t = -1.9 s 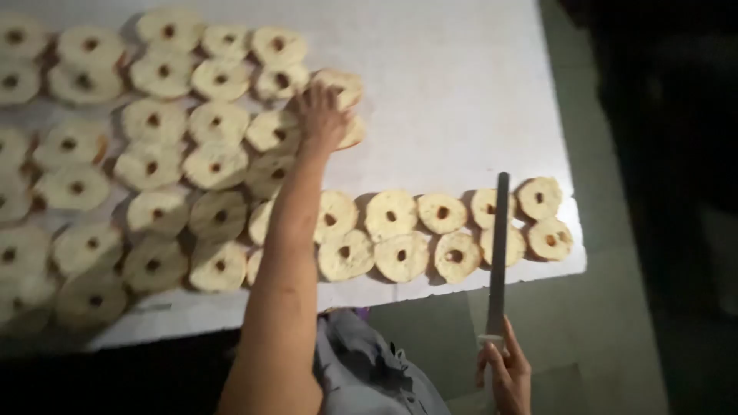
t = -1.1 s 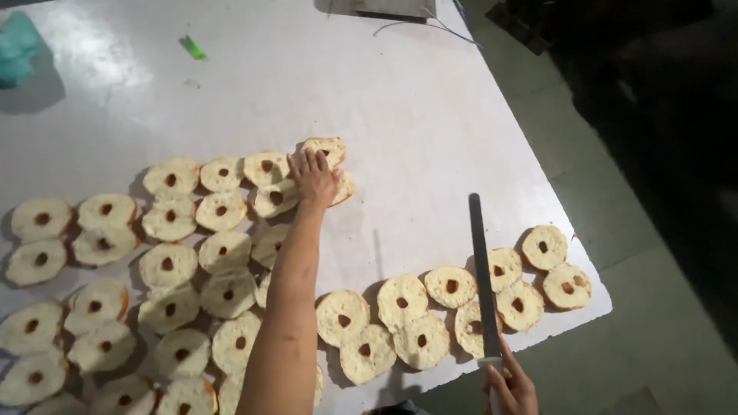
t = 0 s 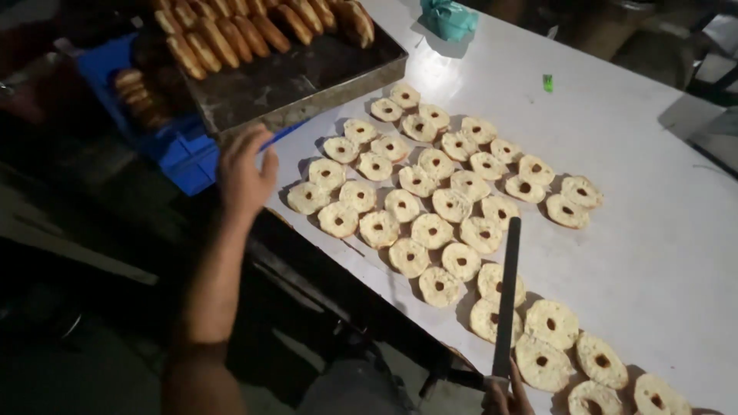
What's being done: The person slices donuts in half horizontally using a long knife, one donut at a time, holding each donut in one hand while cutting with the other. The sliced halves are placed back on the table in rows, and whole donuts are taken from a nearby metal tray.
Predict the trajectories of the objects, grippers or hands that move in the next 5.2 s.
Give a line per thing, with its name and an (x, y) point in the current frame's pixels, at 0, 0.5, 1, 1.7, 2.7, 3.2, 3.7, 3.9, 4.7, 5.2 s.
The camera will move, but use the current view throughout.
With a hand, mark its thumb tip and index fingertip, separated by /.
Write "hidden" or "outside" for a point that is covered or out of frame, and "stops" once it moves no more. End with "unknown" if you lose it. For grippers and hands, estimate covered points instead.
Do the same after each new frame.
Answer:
long knife: (506, 311) (500, 279) (494, 242) outside (493, 306) (456, 298) (502, 324) (528, 396) outside outside
donut: (234, 40) (229, 47) (286, 36) outside (486, 309) (469, 258) (514, 293) (536, 271) (564, 272) (559, 269)
left hand: (275, 148)/(269, 133) (246, 73)/(235, 26) (307, 83)/(299, 31) (485, 408)/(516, 392) (474, 301)/(492, 294) (467, 261)/(475, 259) (514, 280)/(513, 279) (532, 259)/(521, 256) (539, 274)/(551, 265) (557, 279)/(554, 263)

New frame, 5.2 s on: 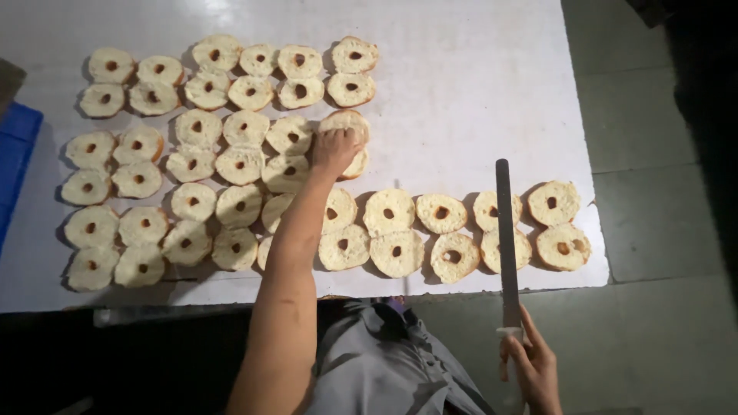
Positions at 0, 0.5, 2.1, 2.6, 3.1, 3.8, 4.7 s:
long knife: (509, 265) (513, 267) hidden hidden hidden (372, 174) (281, 179)
donut: hidden hidden hidden hidden (25, 63) (363, 233) (239, 172)
left hand: (361, 147)/(350, 133) (358, 151)/(350, 121) outside unknown

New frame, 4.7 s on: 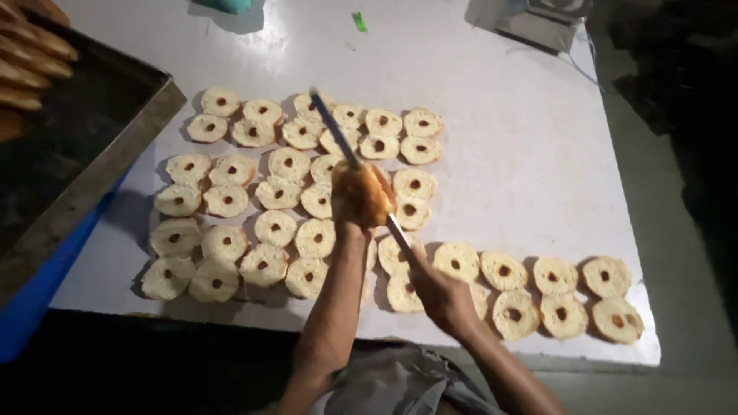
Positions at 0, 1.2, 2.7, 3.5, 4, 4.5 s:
long knife: (381, 207) (513, 285) (619, 245) (531, 215) (479, 209) (417, 201)
donut: (364, 194) (461, 174) (475, 172) (471, 156) stops
donut: hidden hidden hidden hidden outside (44, 108)
left hand: (350, 175)/(367, 196) (445, 162)/(453, 159) (481, 182)/(474, 157) (263, 131)/(254, 117) (43, 166)/(23, 121) (33, 107)/(53, 89)
right hand: (419, 286)/(417, 251) (541, 343)/(536, 314) (639, 305)/(639, 277) (566, 276)/(560, 246) unknown

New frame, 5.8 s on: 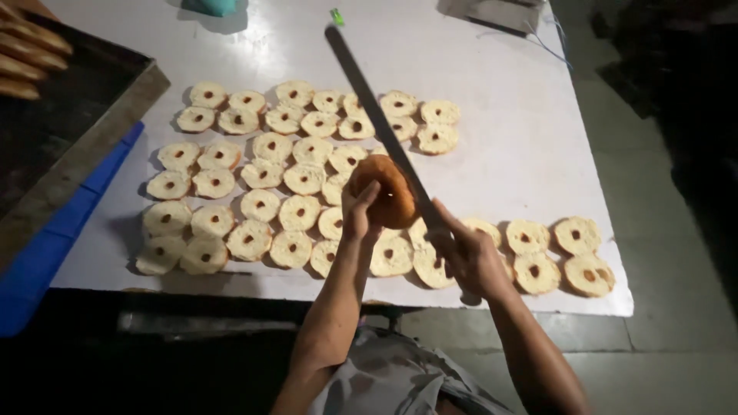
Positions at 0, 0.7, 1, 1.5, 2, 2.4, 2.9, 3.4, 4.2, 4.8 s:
long knife: (398, 156) (406, 151) (461, 225) (486, 215) (451, 281) (506, 287) (511, 253) (512, 270) (570, 330) (510, 267)
donut: (384, 191) (400, 152) (463, 156) (485, 228) (429, 189) (424, 175) (435, 176) (420, 188) (429, 175) (442, 190)
left hand: (374, 183)/(372, 163) (399, 138)/(410, 141) (454, 138)/(467, 132) (487, 216)/(492, 203) (421, 175)/(424, 169) (424, 179)/(411, 158) (428, 196)/(440, 167) (435, 192)/(427, 187) (447, 184)/(442, 162) (217, 186)/(207, 174)
right hand: (440, 243)/(437, 205) (418, 242)/(428, 209) (459, 308)/(475, 276) (481, 307)/(497, 272) (472, 361)/(477, 323) (507, 359)/(521, 332) (500, 320)/(517, 296) (504, 338)/(521, 314) (563, 403)/(580, 376) (510, 336)/(521, 310)

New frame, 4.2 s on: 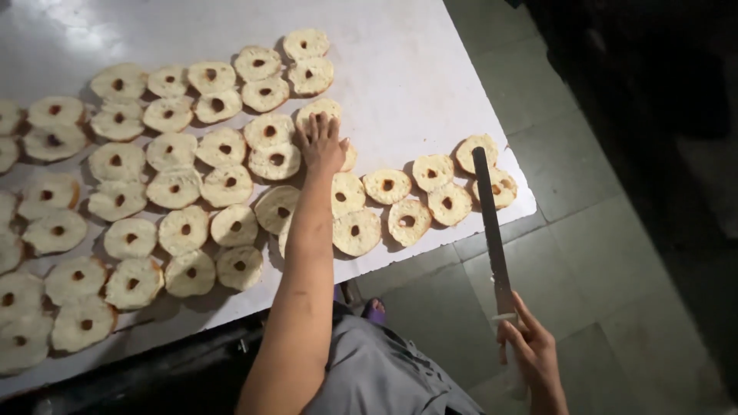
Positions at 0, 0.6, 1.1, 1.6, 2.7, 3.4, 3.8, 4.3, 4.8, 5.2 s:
long knife: (496, 254) (429, 210) (313, 189) (338, 213) (402, 193) (308, 194) (308, 147) (411, 185) (481, 161) (453, 111)
donut: (326, 135) (343, 148) stops
donut: hidden hidden outside outside (385, 280) (279, 186) (314, 164) (365, 141) (403, 113) (423, 120)
left hand: (347, 139)/(335, 116) (22, 241)/outside outside outside (383, 280)/(390, 242) (267, 173)/(268, 159) (307, 158)/(295, 140) (349, 131)/(353, 129) (386, 107)/(389, 106) (407, 112)/(406, 109)
right hand: (504, 324)/(513, 293) (445, 278)/(450, 249) (336, 247)/(342, 223) (343, 275)/(355, 249) (398, 315)/(419, 275) (352, 273)/(346, 231) (353, 227)/(348, 190) (453, 230)/(444, 206) (510, 208)/(503, 184) (486, 164)/(480, 136)

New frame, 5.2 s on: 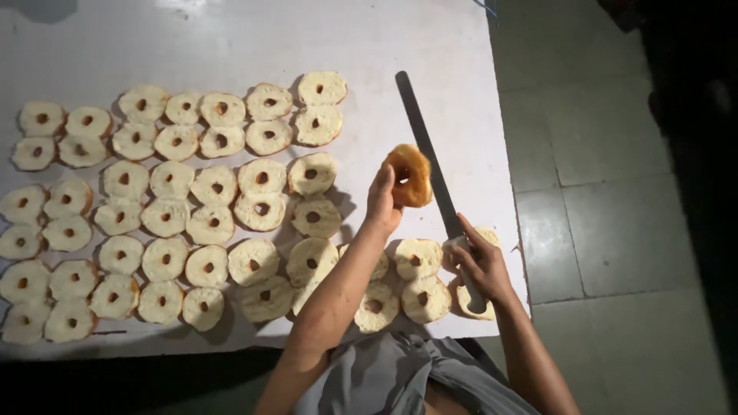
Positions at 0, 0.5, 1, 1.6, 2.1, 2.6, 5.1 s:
long knife: (436, 179) (393, 168) (409, 209) (501, 214) (514, 198) (514, 191) (272, 199)
donut: (407, 175) (403, 164) (399, 154) (378, 133) (384, 112) (377, 134) (292, 159)
left hand: (386, 166)/(397, 156) (385, 151)/(393, 143) (380, 144)/(389, 139) (376, 138)/(363, 112) (385, 138)/(385, 116) (395, 136)/(393, 113) outside
right hand: (455, 251)/(461, 215) (420, 231)/(421, 198) (434, 262)/(433, 227) (511, 278)/(518, 248) (524, 265)/(532, 235) (521, 256)/(531, 229) (281, 297)/(294, 266)

